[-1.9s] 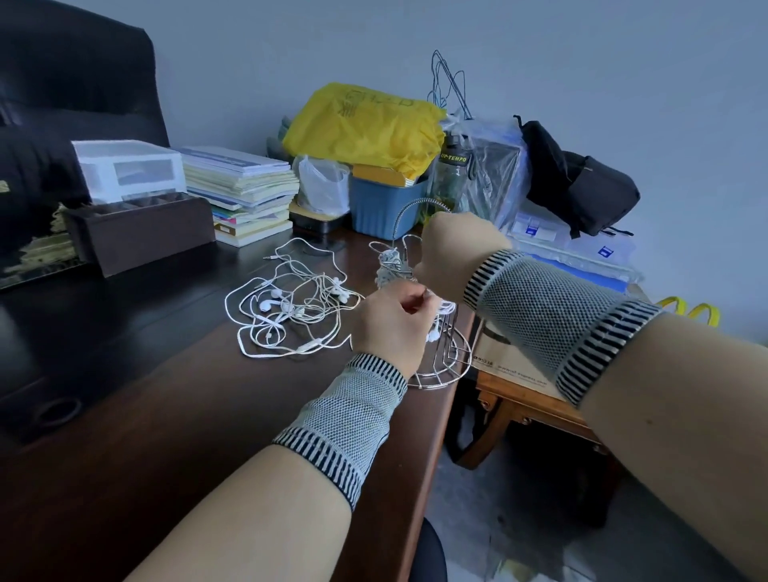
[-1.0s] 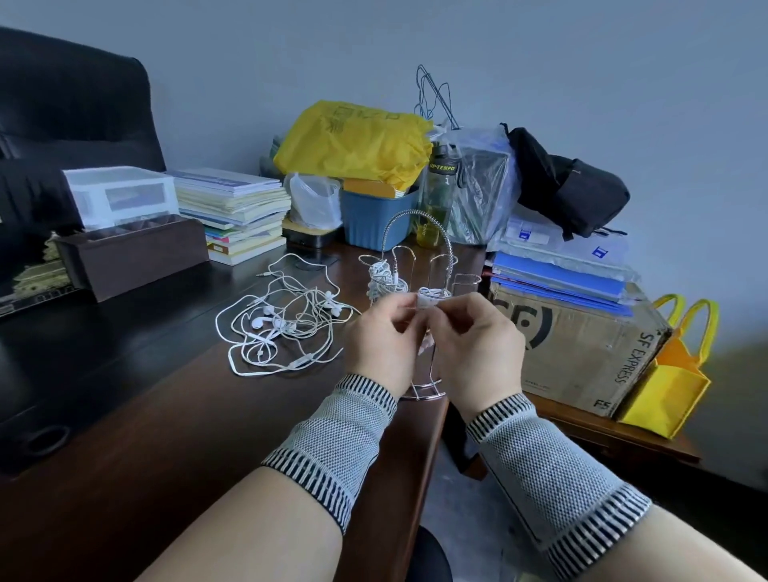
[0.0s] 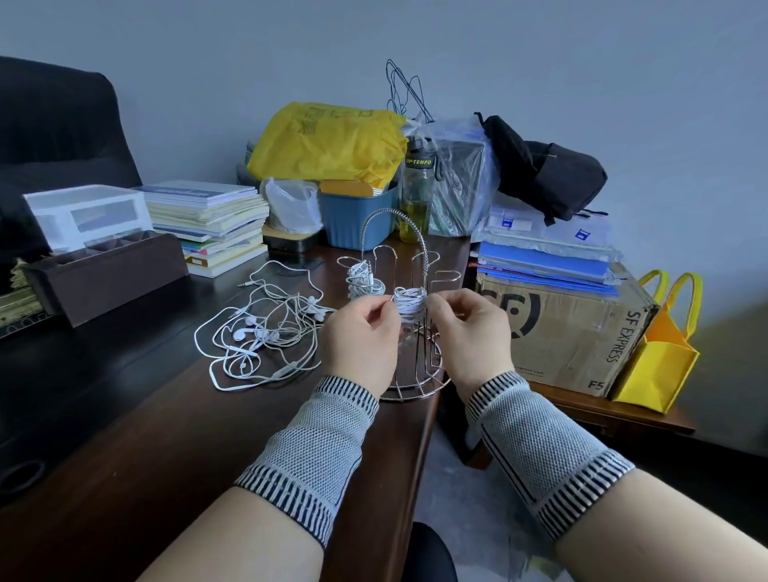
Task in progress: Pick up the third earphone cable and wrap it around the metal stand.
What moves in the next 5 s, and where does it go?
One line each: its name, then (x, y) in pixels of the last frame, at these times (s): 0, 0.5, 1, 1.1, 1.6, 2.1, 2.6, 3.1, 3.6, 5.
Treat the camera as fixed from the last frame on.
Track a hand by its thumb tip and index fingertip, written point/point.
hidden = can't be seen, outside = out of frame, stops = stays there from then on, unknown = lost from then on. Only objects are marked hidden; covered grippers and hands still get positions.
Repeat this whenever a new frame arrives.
white earphone cable: (409, 304) (412, 304) (409, 308) (410, 309) (399, 312) (400, 314) (408, 315) (414, 315) (415, 318) (400, 316)
left hand: (388, 301)/(395, 298) (393, 300)/(397, 270) (387, 308)/(397, 314) (387, 315)/(397, 321) (381, 316)/(388, 306) (369, 316)/(377, 320) (393, 326)/(390, 325) (396, 310)/(403, 308) (405, 316)/(406, 315) (380, 267)/(376, 262)
right hand: (430, 294)/(426, 304) (431, 290)/(424, 305) (428, 296)/(429, 300) (432, 297)/(430, 298) (397, 325)/(398, 276) (396, 328)/(401, 277) (385, 347)/(398, 342) (411, 334)/(411, 341) (432, 320)/(429, 319) (404, 260)/(395, 255)

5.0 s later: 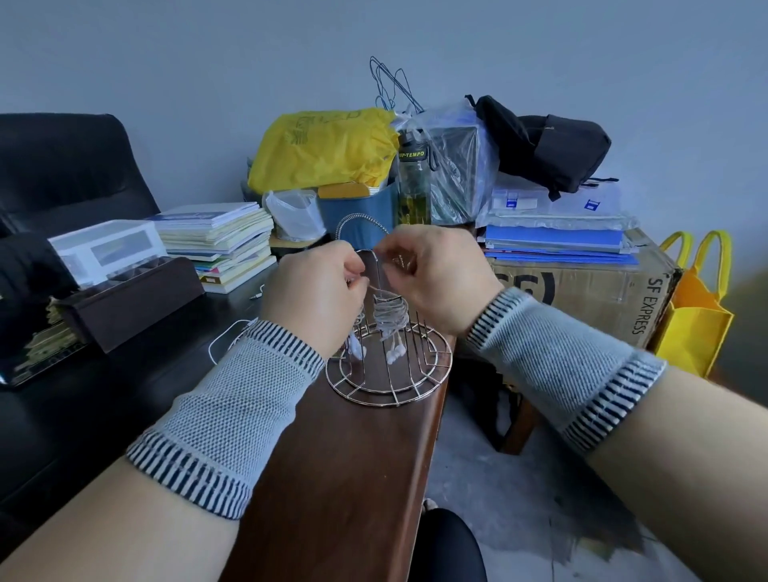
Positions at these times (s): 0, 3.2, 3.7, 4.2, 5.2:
white earphone cable: (389, 312) (387, 318) (388, 321) (390, 320) (383, 328)
left hand: (363, 266)/(360, 262) (375, 321)/(381, 332) (373, 317)/(384, 326) (374, 313)/(370, 323) (340, 315)/(357, 337)

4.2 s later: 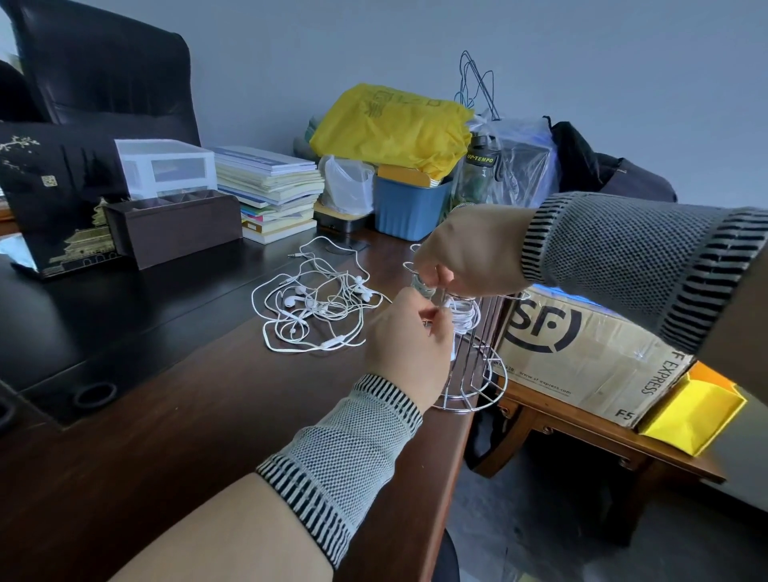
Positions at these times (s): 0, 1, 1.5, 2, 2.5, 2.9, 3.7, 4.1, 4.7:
metal wire stand: (454, 322) (456, 322) (456, 321) (464, 318) (475, 316) (474, 303) stops
white earphone cable: (461, 314) (482, 324) (488, 324) (503, 320) (526, 301) (531, 298) (521, 296) (529, 296) (517, 287)
left hand: (444, 303)/(438, 312) (410, 296)/(420, 322) (450, 269)/(426, 326) (461, 274)/(435, 318) (455, 275)/(451, 314) (459, 311)/(460, 312) (458, 311)/(460, 296) (470, 326)/(480, 335) (467, 330)/(471, 331)
right hand: (442, 271)/(434, 278) (493, 303)/(481, 349) (477, 283)/(460, 352) (479, 285)/(468, 334) (487, 286)/(487, 318) (469, 326)/(477, 330) (473, 326)/(466, 315) (473, 351)/(468, 347) (463, 341)/(469, 328)

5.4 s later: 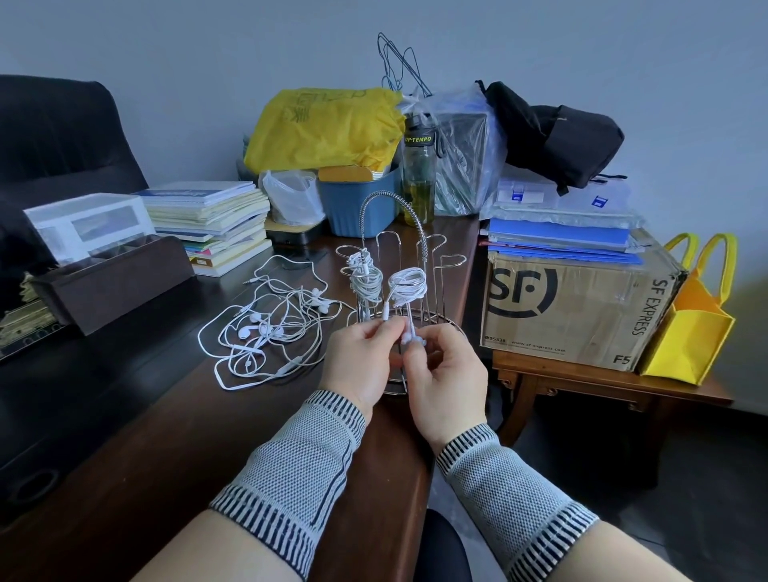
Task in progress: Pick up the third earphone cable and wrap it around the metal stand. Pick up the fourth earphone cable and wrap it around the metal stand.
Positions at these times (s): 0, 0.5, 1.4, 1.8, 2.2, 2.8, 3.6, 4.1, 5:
metal wire stand: (400, 296) (400, 296) (398, 301) (399, 289) (399, 283) (398, 273) stops
white earphone cable: (407, 287) (407, 287) (386, 242) stops
white earphone cable: (277, 328) (277, 328) (277, 328) (277, 328) (277, 328) (277, 328) (298, 320) (280, 311) (308, 298)
left hand: (412, 316)/(421, 328) (406, 329)/(415, 336) (358, 344)/(374, 357) (373, 350)/(371, 334) (373, 358)/(378, 343) (332, 343)/(348, 327) (275, 304)/(279, 323) (247, 264)/(251, 255) (228, 292)/(240, 286)
right hand: (412, 338)/(410, 344) (409, 338)/(407, 343) (418, 377)/(427, 350) (403, 363)/(401, 340) (400, 350)/(397, 340) (376, 354)/(383, 351) (298, 335)/(311, 347) (328, 305)/(322, 287) (424, 306)/(408, 325)

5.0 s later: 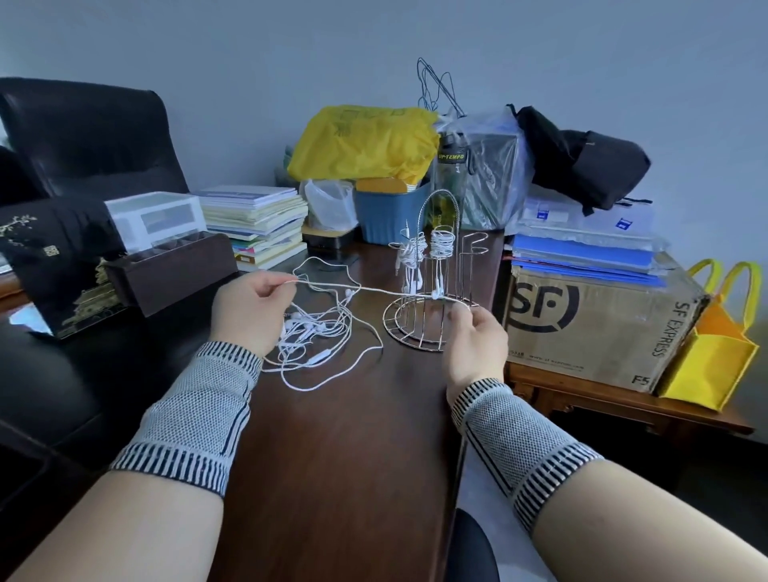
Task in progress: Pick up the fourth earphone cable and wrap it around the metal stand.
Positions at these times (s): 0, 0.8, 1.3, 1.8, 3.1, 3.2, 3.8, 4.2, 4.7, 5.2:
white earphone cable: (354, 294) (374, 314) (382, 312) (357, 308) (371, 342) (370, 342) (375, 349) (376, 352) (371, 346) (378, 338)
left hand: (289, 283)/(299, 279) (375, 280)/(376, 275) (378, 310)/(381, 313) (269, 279)/(271, 278) (290, 290)/(302, 269) (324, 302)/(349, 299) (341, 378)/(345, 378) (353, 375)/(350, 380) (279, 317)/(270, 312) (379, 350)/(349, 371)
right hand: (461, 307)/(445, 324) (376, 330)/(376, 333) (398, 320)/(407, 324) (417, 310)/(426, 313) (445, 304)/(438, 303) (443, 306)/(435, 303) (417, 342)/(404, 341) (412, 342)/(401, 344) (413, 340)/(403, 343) (416, 331)/(411, 330)

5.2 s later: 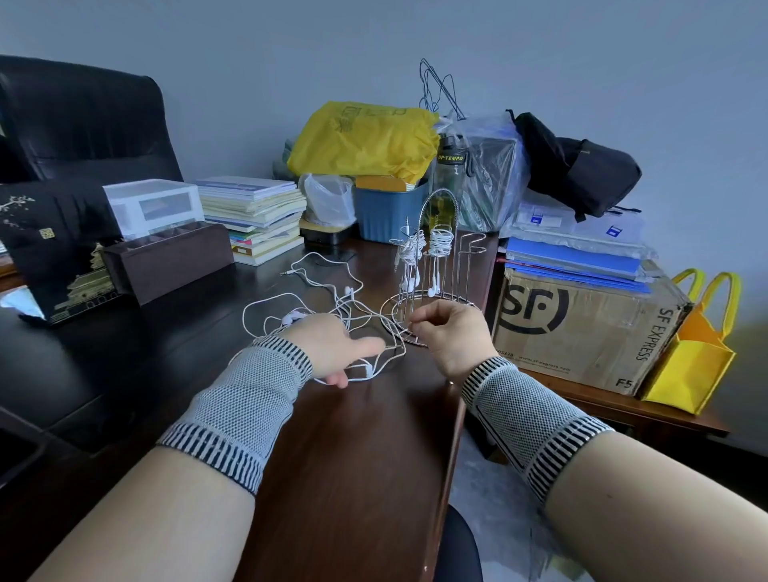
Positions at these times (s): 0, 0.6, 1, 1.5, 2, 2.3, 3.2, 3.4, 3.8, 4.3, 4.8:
white earphone cable: (378, 330) (390, 255) (386, 224) (424, 202) (424, 234) (421, 185) (427, 249) (435, 288) (418, 306) (409, 318) (405, 312)
left hand: (378, 342)/(348, 362) (387, 236)/(395, 229) (368, 221)/(379, 209) (417, 233)/(404, 256) (355, 186)/(355, 198) (344, 194)/(358, 197) (398, 240)/(411, 255) (423, 279)/(433, 293) (422, 324)/(414, 341) (413, 319)/(411, 335) (407, 308)/(399, 327)
right hand: (415, 325)/(411, 324) (385, 273)/(393, 251) (404, 240)/(405, 253) (436, 194)/(446, 191) (497, 280)/(498, 290) (501, 202)/(493, 219) (470, 251)/(455, 257) (454, 282)/(442, 280) (453, 294)/(436, 273) (474, 237)/(480, 253) (436, 267)/(417, 243)

